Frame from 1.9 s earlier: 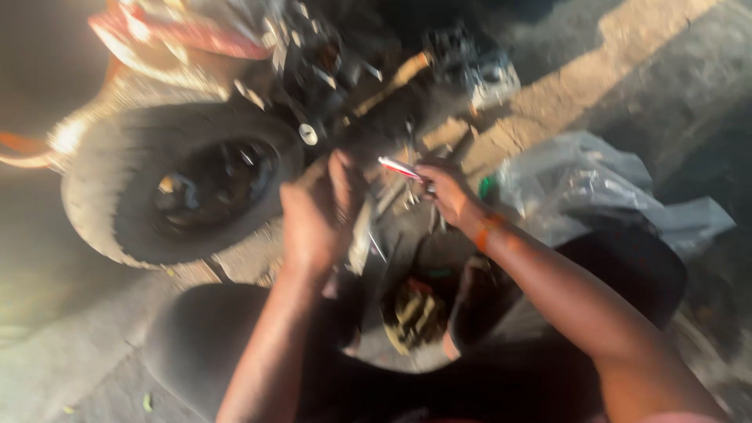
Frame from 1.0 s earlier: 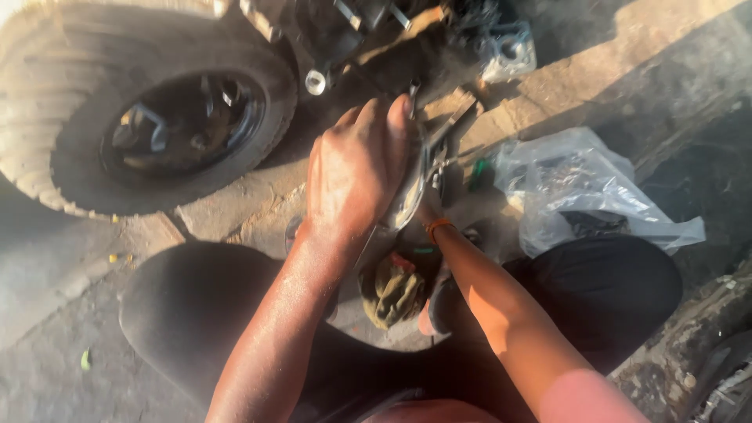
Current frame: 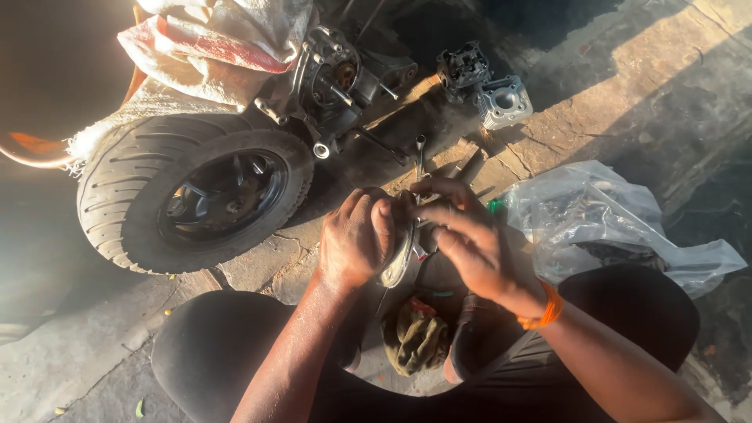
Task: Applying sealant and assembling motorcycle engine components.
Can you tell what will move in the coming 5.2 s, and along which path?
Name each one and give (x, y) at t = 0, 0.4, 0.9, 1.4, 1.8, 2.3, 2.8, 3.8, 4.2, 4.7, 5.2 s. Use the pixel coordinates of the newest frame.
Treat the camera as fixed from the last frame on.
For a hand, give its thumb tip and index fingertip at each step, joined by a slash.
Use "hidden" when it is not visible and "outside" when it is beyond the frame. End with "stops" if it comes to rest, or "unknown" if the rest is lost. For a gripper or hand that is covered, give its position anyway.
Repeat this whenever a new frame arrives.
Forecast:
round metal engine cover: (398, 244) (397, 244) (392, 251) (390, 254) (388, 251) (400, 264) (418, 247) (407, 240) (406, 234) (409, 236) (414, 239)
left hand: (386, 205)/(386, 204) (379, 196)/(383, 202) (376, 188)/(376, 196) (376, 185)/(372, 207) (372, 180)/(366, 208) (398, 197)/(387, 239) (403, 197)/(394, 206) (389, 194)/(388, 207) (391, 190)/(381, 205) (398, 195)/(388, 225) (399, 195)/(393, 222)
right hand: (436, 234)/(412, 213) (429, 216)/(412, 200) (432, 239)/(407, 217) (424, 266)/(390, 258) (415, 277)/(381, 279) (423, 230)/(402, 217) (440, 216)/(433, 192) (443, 251)/(420, 237) (448, 224)/(422, 202) (437, 228)/(433, 191) (447, 220)/(444, 191)

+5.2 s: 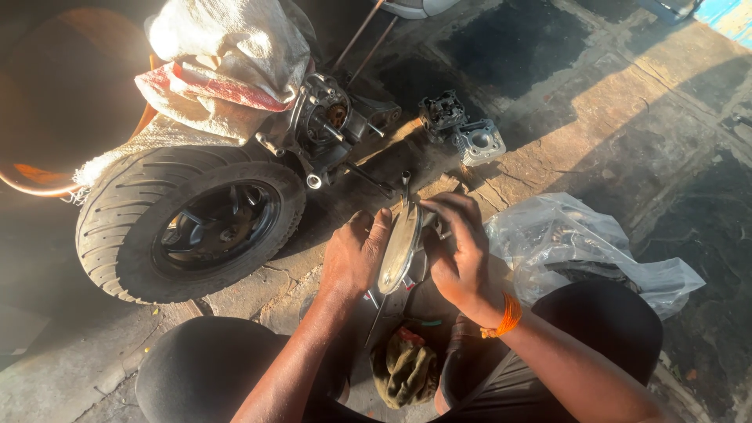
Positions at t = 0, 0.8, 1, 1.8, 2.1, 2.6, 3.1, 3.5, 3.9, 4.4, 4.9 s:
round metal engine cover: (399, 248) (396, 238) (402, 238) (400, 229) (404, 232) (407, 231) (404, 222) (401, 220) (403, 233) (400, 230) (395, 226)
right hand: (429, 228)/(426, 201) (425, 251)/(407, 237) (431, 236)/(416, 216) (430, 239)/(409, 225) (435, 224)/(426, 196) (441, 226)/(435, 191) (418, 242)/(397, 234) (416, 248)/(391, 236) (440, 217)/(421, 191) (426, 214)/(419, 190) (416, 243)/(389, 229)

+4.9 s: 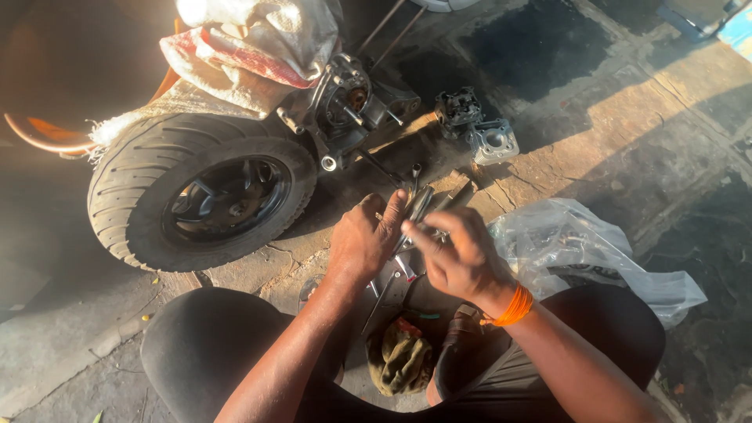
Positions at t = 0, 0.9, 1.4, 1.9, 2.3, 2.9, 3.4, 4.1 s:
round metal engine cover: (412, 217) (405, 217) (387, 202) (378, 189) (367, 183) (360, 188) (366, 193) (383, 202)
left hand: (401, 193)/(385, 223) (384, 188)/(394, 223) (347, 182)/(372, 205) (332, 178)/(366, 195) (319, 188)/(346, 183) (351, 203)/(333, 194) (358, 214)/(327, 194) (367, 210)/(358, 200)
right hand: (433, 235)/(410, 217) (420, 258)/(392, 255) (434, 245)/(400, 251) (436, 228)/(423, 204) (416, 250)/(404, 218) (379, 277)/(376, 228) (393, 260)/(379, 236) (446, 222)/(428, 174)

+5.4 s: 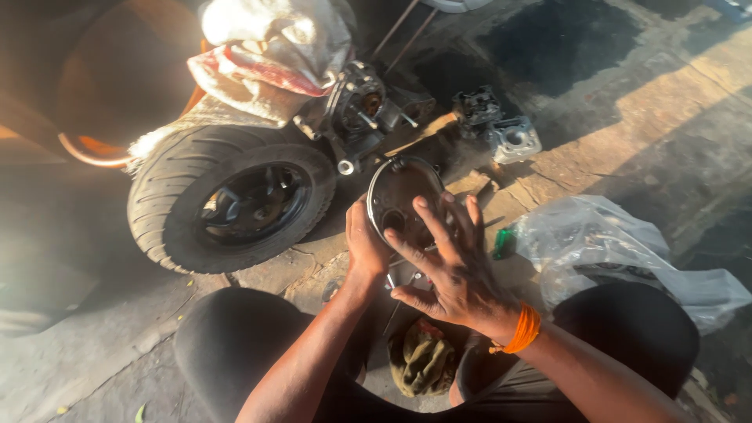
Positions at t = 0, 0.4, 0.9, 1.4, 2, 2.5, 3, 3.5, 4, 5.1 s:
round metal engine cover: (405, 202) (385, 191) (372, 189) (367, 185) (358, 184) (356, 168) (378, 168) (413, 186) (426, 203) (421, 204)
red and white sealant tube: (419, 269) (419, 269) (419, 269) (419, 269) (419, 269) (429, 256) (429, 256) (479, 119) (467, 162) (472, 149)
left hand: (397, 220)/(379, 195) (368, 208)/(359, 199) (377, 207)/(351, 199) (378, 208)/(343, 200) (342, 196)/(337, 184) (326, 181)/(329, 178) (362, 182)/(353, 178) (374, 191)/(382, 192) (379, 191)/(408, 193) (382, 198)/(410, 196)
right hand: (393, 294)/(388, 234) (393, 284)/(391, 233) (396, 288)/(395, 233) (391, 275)/(380, 235) (425, 224)/(415, 192) (435, 260)/(439, 247) (425, 261)/(431, 257) (501, 128)/(501, 116) (482, 169)/(490, 142) (486, 156)/(495, 140)

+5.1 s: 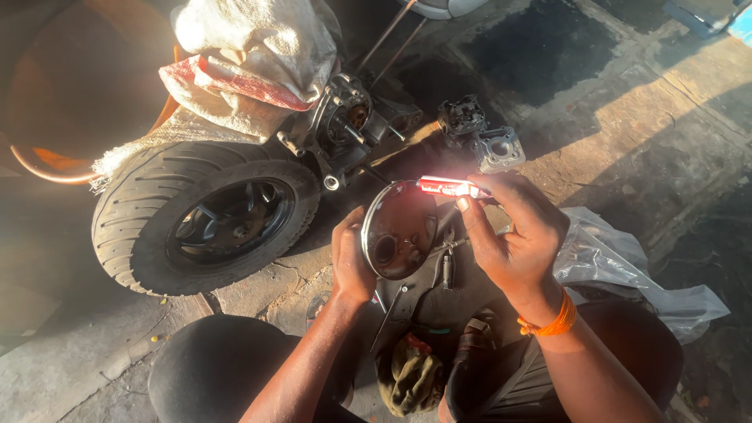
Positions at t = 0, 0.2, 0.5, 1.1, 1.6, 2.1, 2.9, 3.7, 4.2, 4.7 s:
round metal engine cover: (399, 230) (396, 229) (386, 223) (367, 208) (362, 201) (360, 199) (360, 196) (369, 199) (369, 196) (358, 192)
red and white sealant tube: (451, 187) (455, 187) (457, 187) (444, 200) (418, 237) (433, 215) (429, 220) (395, 244) (398, 243) (422, 215)
left hand: (359, 225)/(389, 221) (356, 227)/(387, 221) (343, 223)/(371, 206) (355, 221)/(338, 203) (339, 215)/(330, 198) (344, 214)/(331, 201) (333, 212)/(335, 204) (321, 208)/(352, 189) (334, 207)/(349, 191) (311, 204)/(333, 197)
right hand: (465, 193)/(474, 178) (469, 192)/(475, 175) (467, 191)/(475, 175) (456, 203)/(457, 185) (432, 237)/(432, 216) (444, 219)/(448, 200) (442, 223)/(446, 204) (408, 247)/(411, 225) (409, 245)/(412, 227) (441, 216)/(442, 204)

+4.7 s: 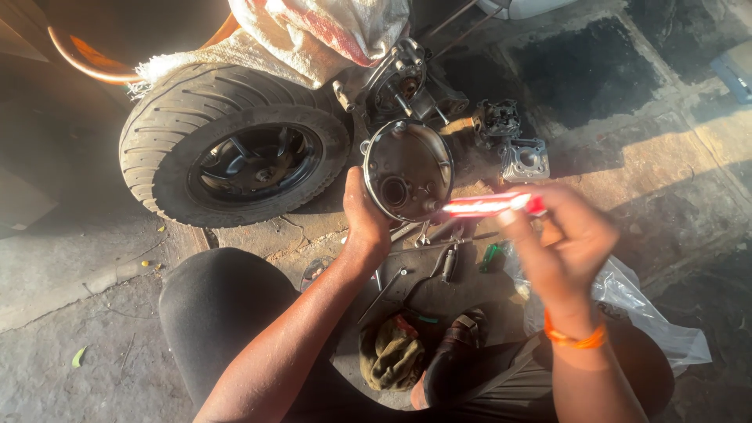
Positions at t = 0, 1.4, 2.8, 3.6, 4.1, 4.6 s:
red and white sealant tube: (491, 206) (515, 194) hidden hidden hidden hidden
left hand: (359, 170)/(381, 169) (358, 171)/(385, 168) (365, 159)/(391, 172) (359, 166)/(380, 168) (356, 170)/(368, 169) (393, 185)/(374, 161)
right hand: (510, 212)/(515, 200) (496, 199)/(524, 159) (426, 226)/(462, 171) (431, 233)/(437, 198) (411, 239)/(424, 202) (395, 257)/(402, 213)

